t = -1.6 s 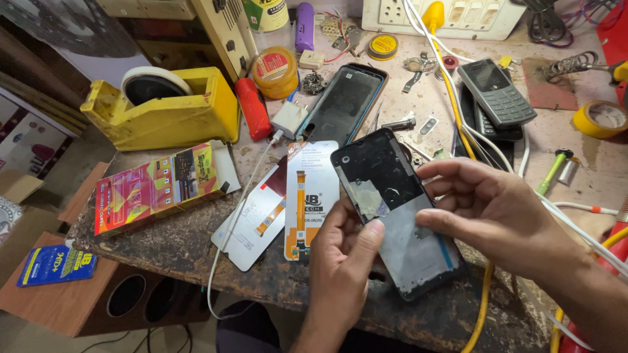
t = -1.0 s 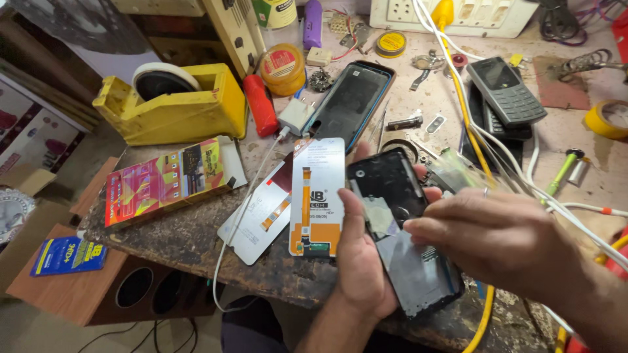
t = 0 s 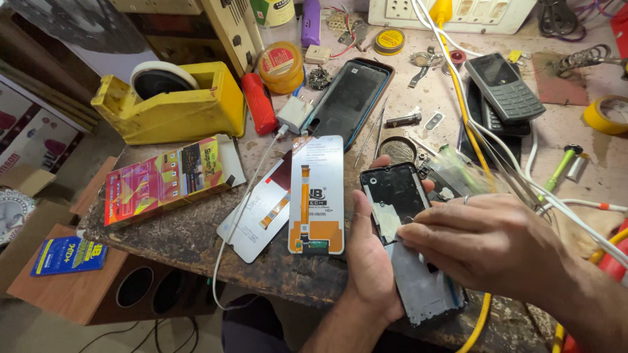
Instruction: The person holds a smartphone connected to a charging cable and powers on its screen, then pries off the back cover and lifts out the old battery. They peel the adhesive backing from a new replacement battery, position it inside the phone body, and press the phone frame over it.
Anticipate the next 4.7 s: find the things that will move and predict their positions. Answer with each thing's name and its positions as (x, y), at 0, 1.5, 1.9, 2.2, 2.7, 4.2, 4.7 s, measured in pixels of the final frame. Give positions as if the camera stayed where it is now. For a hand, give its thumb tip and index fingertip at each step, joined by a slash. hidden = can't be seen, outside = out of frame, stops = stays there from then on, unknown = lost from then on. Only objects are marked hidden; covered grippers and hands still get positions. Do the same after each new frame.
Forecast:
black and silver smartphone frame: (409, 245) (413, 253) (415, 254) (413, 252) (413, 254) (417, 257) (417, 258)
blue adhesive backing strip: (452, 292) (452, 299) (451, 299) (451, 299) (451, 299) (453, 304) (456, 307)
left hand: (348, 192)/(387, 164) (331, 195)/(399, 161) (334, 200)/(397, 167) (333, 203)/(395, 170) (328, 201)/(394, 169) (341, 205)/(401, 172) (338, 205)/(401, 173)
right hand: (421, 253)/(410, 235) (456, 214)/(433, 222) (405, 260)/(398, 241) (400, 260)/(398, 241) (412, 242)/(404, 230) (408, 226)/(401, 208) (416, 227)/(409, 212)

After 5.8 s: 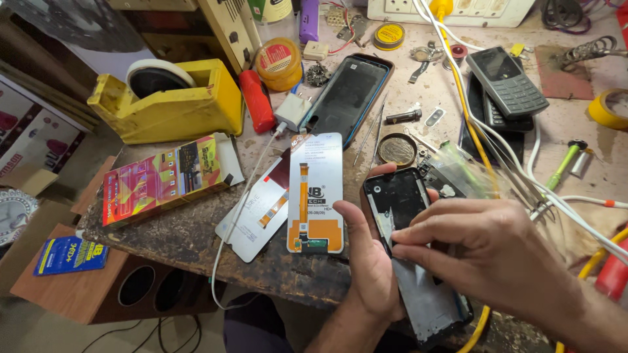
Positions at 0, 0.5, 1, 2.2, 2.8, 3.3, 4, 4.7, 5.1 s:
black and silver smartphone frame: (416, 257) (413, 253) (415, 255) (422, 257) (424, 259) (424, 259) (410, 259) (387, 238) (380, 236)
pale torn film patch: (385, 225) (383, 226) (384, 225) (484, 181) hidden hidden hidden hidden hidden
blue adhesive backing strip: hidden hidden hidden (466, 305) (468, 308) (468, 305) (457, 303) (435, 264) (431, 263)
left hand: (330, 202)/(391, 168) (332, 207)/(386, 172) (329, 201)/(390, 167) (358, 201)/(397, 169) (374, 209)/(398, 169) (401, 256)/(395, 170) (339, 198)/(381, 169) (314, 197)/(342, 168) (307, 196)/(336, 167)
right hand: (409, 254)/(402, 239) (400, 256)/(401, 248) (413, 247)/(400, 231) (492, 181)/(491, 164) (523, 177)/(524, 189) (552, 132)/(551, 158) (559, 146)/(559, 180) (448, 262)/(408, 225) (452, 275)/(415, 252)

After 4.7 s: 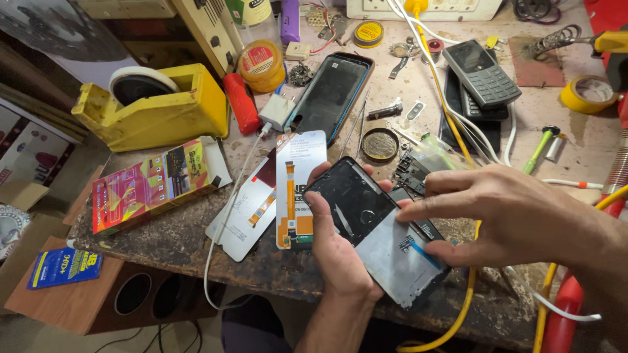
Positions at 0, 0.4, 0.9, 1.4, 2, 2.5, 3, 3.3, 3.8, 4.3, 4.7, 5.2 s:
black and silver smartphone frame: (377, 231) (370, 229) (375, 232) (382, 234) (366, 229) (362, 230) (361, 228) (361, 225) (371, 233) (374, 235) stops
blue adhesive backing strip: (424, 254) (420, 254) (487, 128) (440, 149) stops
left hand: (303, 195)/(330, 165) (296, 194)/(324, 165) (288, 201)/(328, 163) (289, 203)/(335, 162) (278, 212)/(313, 168) (282, 214)/(312, 171) (284, 215)/(313, 171) (285, 213)/(314, 168) (294, 211)/(323, 170) (299, 211)/(334, 168) stops
right hand: (437, 251)/(397, 218) (441, 263)/(404, 243) (466, 157)/(476, 151) (482, 137)/(481, 105) (431, 246)/(429, 231) (428, 234)/(419, 222) (430, 252)/(440, 240) (423, 240)/(427, 228) (444, 249)/(433, 236) (433, 228)/(434, 217) (438, 225)/(426, 203) (429, 252)/(435, 236)

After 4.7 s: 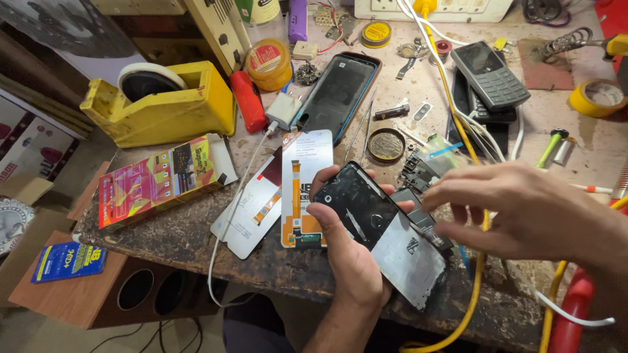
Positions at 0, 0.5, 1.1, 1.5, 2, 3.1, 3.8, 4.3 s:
black and silver smartphone frame: (380, 234) (381, 236) (387, 239) (384, 237) (374, 233) (397, 248) (397, 238) (395, 213)
left hand: (306, 210)/(341, 170) (308, 208)/(343, 169) (299, 203)/(337, 169) (294, 203)/(336, 168) (277, 211)/(318, 167) (297, 207)/(365, 170) (296, 198)/(361, 160) (333, 198)/(329, 171)
right hand: (442, 227)/(431, 204) (432, 254)/(439, 238) (466, 162)/(466, 142) (436, 227)/(412, 203) (422, 327)/(368, 263) (439, 332)/(373, 252) (429, 215)/(416, 197) (438, 260)/(409, 209)

